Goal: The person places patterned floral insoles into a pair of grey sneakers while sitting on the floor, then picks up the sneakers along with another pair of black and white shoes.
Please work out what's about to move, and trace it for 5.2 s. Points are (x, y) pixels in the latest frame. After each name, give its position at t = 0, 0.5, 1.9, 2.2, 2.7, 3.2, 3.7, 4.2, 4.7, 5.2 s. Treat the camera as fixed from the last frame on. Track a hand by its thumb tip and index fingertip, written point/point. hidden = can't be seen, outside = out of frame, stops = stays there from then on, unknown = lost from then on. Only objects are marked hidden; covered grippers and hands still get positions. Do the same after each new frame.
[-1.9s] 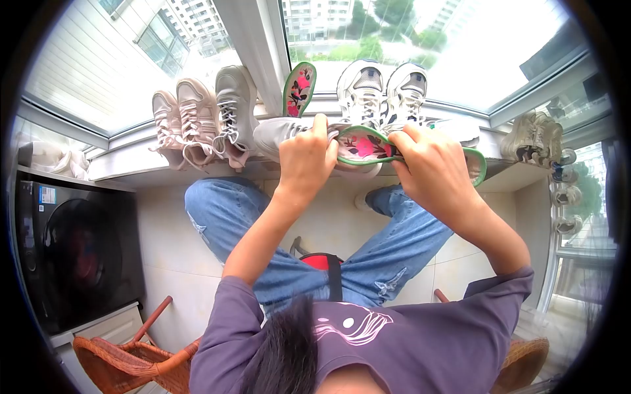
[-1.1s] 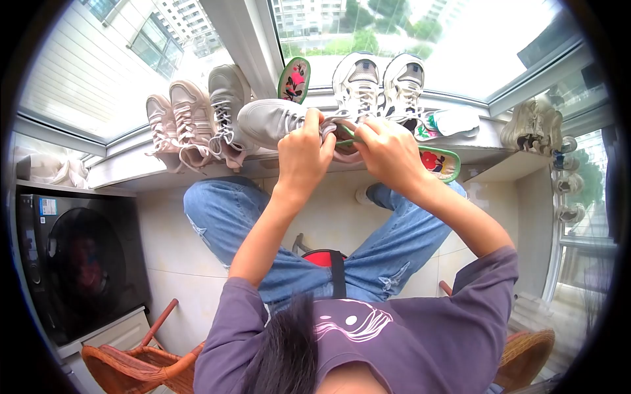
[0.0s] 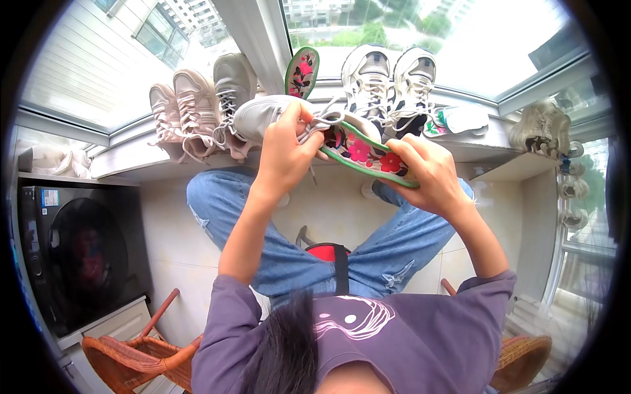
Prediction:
grey sneaker: (276, 116) (274, 125) (318, 117) (321, 112) (323, 122) (303, 126) (309, 128) (321, 120) (305, 115) (320, 112)
green-edged floral insole: (370, 158) (352, 152) (344, 199) (342, 192) (337, 181) (332, 169) hidden hidden hidden hidden
left hand: (319, 130)/(312, 127) (319, 139)/(312, 132) (352, 160)/(350, 154) (360, 161)/(358, 156) (329, 169)/(306, 148) (304, 171)/(310, 133) (327, 178)/(301, 132) (334, 170)/(308, 125) (315, 156)/(304, 122) (331, 154)/(313, 115)
right hand: (389, 179)/(394, 146) (370, 171)/(370, 152) (346, 191)/(341, 168) (344, 174)/(343, 162) (351, 153)/(357, 155) (350, 159)/(358, 152) (339, 183)/(337, 176) (336, 174)/(328, 153) (344, 179)/(344, 171) (348, 151)/(355, 142)

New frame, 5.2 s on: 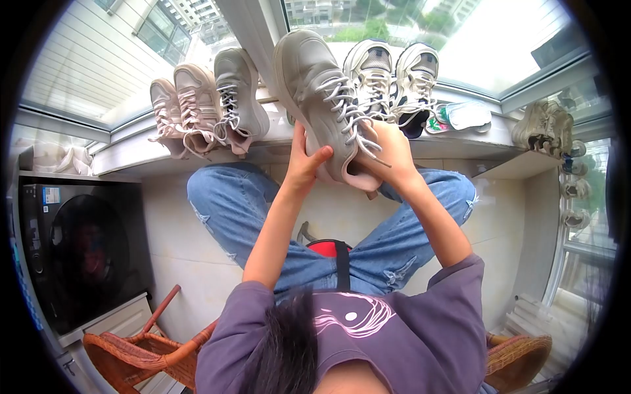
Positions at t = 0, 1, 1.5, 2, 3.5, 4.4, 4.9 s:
grey sneaker: (321, 106) (355, 106) (338, 100) (321, 80) (307, 78) stops
grey sneaker: (239, 99) (239, 99) (239, 99) (239, 99) (239, 99) (233, 93) (262, 157)
green-edged floral insole: (302, 55) (302, 55) (301, 64) (200, 122) (150, 166) (200, 118) (217, 147)
left hand: (332, 149)/(314, 109) (312, 118)/(286, 99) (310, 96)/(304, 94) (258, 149)/(269, 149) (238, 179)/(284, 184) (223, 133)/(216, 114) (242, 160)/(235, 152)
right hand: (350, 146)/(357, 137) (364, 146)/(365, 137) (345, 135)/(348, 129) (330, 112)/(337, 104) (274, 127)/(262, 127) (248, 131)/(259, 114) (289, 159)/(295, 137)

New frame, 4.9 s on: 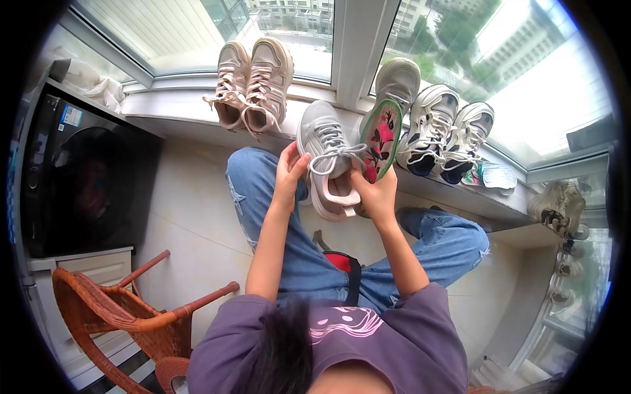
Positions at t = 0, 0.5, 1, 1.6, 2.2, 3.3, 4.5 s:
grey sneaker: (326, 158) (335, 147) (343, 162) (345, 145) (349, 149) (310, 115) (334, 123)
green-edged floral insole: (381, 141) (356, 145) (349, 141) (379, 139) (357, 152) (379, 204) (376, 185)
left hand: (306, 154)/(294, 143) (331, 179)/(328, 171) (336, 166)/(346, 156) (352, 169)/(341, 151) (346, 175)/(303, 125) (339, 156)/(287, 113) (353, 166)/(314, 123)
right hand: (355, 168)/(366, 150) (351, 174)/(365, 157) (356, 177)/(365, 160) (363, 166)/(375, 149) (361, 175)/(372, 153) (383, 194)/(373, 196) (355, 180)/(370, 167)

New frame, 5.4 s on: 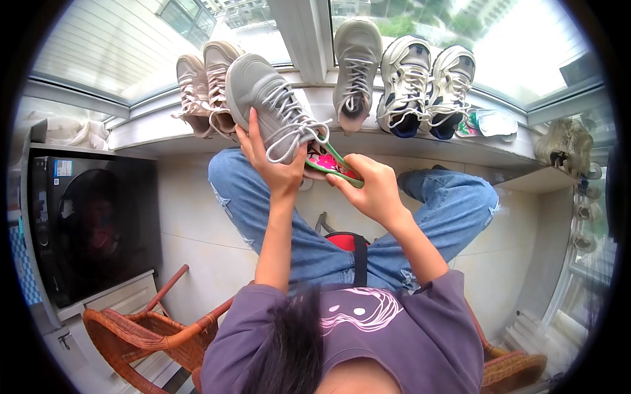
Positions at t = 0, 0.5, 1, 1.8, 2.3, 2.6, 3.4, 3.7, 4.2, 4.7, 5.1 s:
grey sneaker: (272, 110) (282, 110) (275, 114) (298, 116) (303, 117) (299, 117) (276, 73) (267, 75) (268, 80) stops
left hand: (307, 140)/(252, 112) (317, 142)/(264, 112) (301, 138)/(257, 109) (317, 147)/(278, 108) (328, 160)/(286, 116) (318, 156)/(280, 115) (265, 115)/(248, 83) (263, 114)/(245, 88) (274, 136)/(248, 117) (344, 120)/(328, 103) (333, 113)/(324, 103)
right hand: (334, 176)/(348, 163) (332, 174)/(347, 166) (352, 178)/(343, 163) (354, 162)/(354, 135) (330, 153)/(336, 148) (321, 152)/(329, 145) (293, 119)/(297, 103) (292, 117)/(295, 103) (306, 138)/(314, 128) (350, 120)/(371, 104) (347, 117)/(363, 101)

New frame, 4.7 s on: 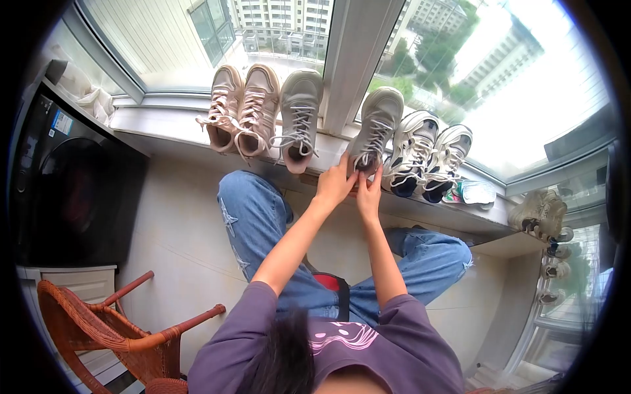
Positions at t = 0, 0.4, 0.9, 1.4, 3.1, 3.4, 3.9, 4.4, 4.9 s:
grey sneaker: (300, 118) (300, 118) (300, 118) (300, 118) (300, 118) (300, 118) (300, 118) (303, 116) (336, 136)
left hand: (355, 172)/(344, 153) (347, 163)/(342, 153) (341, 175)/(336, 172) (339, 206)/(339, 203) (338, 210)/(339, 207) (339, 211)/(339, 208) (326, 183)/(320, 174) (314, 149)/(301, 143) (346, 176)/(336, 165)
right hand: (360, 173)/(380, 163) (357, 170)/(374, 158) (356, 195)/(373, 178) (342, 210)/(347, 197) unknown

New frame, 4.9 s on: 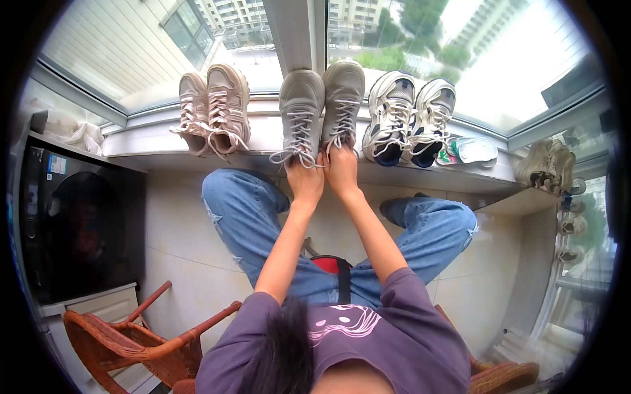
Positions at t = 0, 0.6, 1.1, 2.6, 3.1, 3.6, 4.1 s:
grey sneaker: (342, 106) (343, 109) (344, 107) (537, 192) (544, 202) (591, 281) hidden
grey sneaker: (301, 116) (296, 118) (297, 117) (536, 159) (550, 171) hidden hidden
pair of black and white sneakers: (409, 119) (409, 119) (410, 116) (517, 238) (542, 256) hidden hidden
left hand: (321, 155)/(308, 145) (327, 147)/(313, 141) (334, 150)/(314, 142) (526, 194)/(523, 189) (549, 203)/(540, 191) unknown
right hand: (325, 152)/(326, 148) (369, 173)/(377, 165) (394, 143)/(406, 147) (503, 243)/(499, 247) (531, 259)/(525, 267) unknown

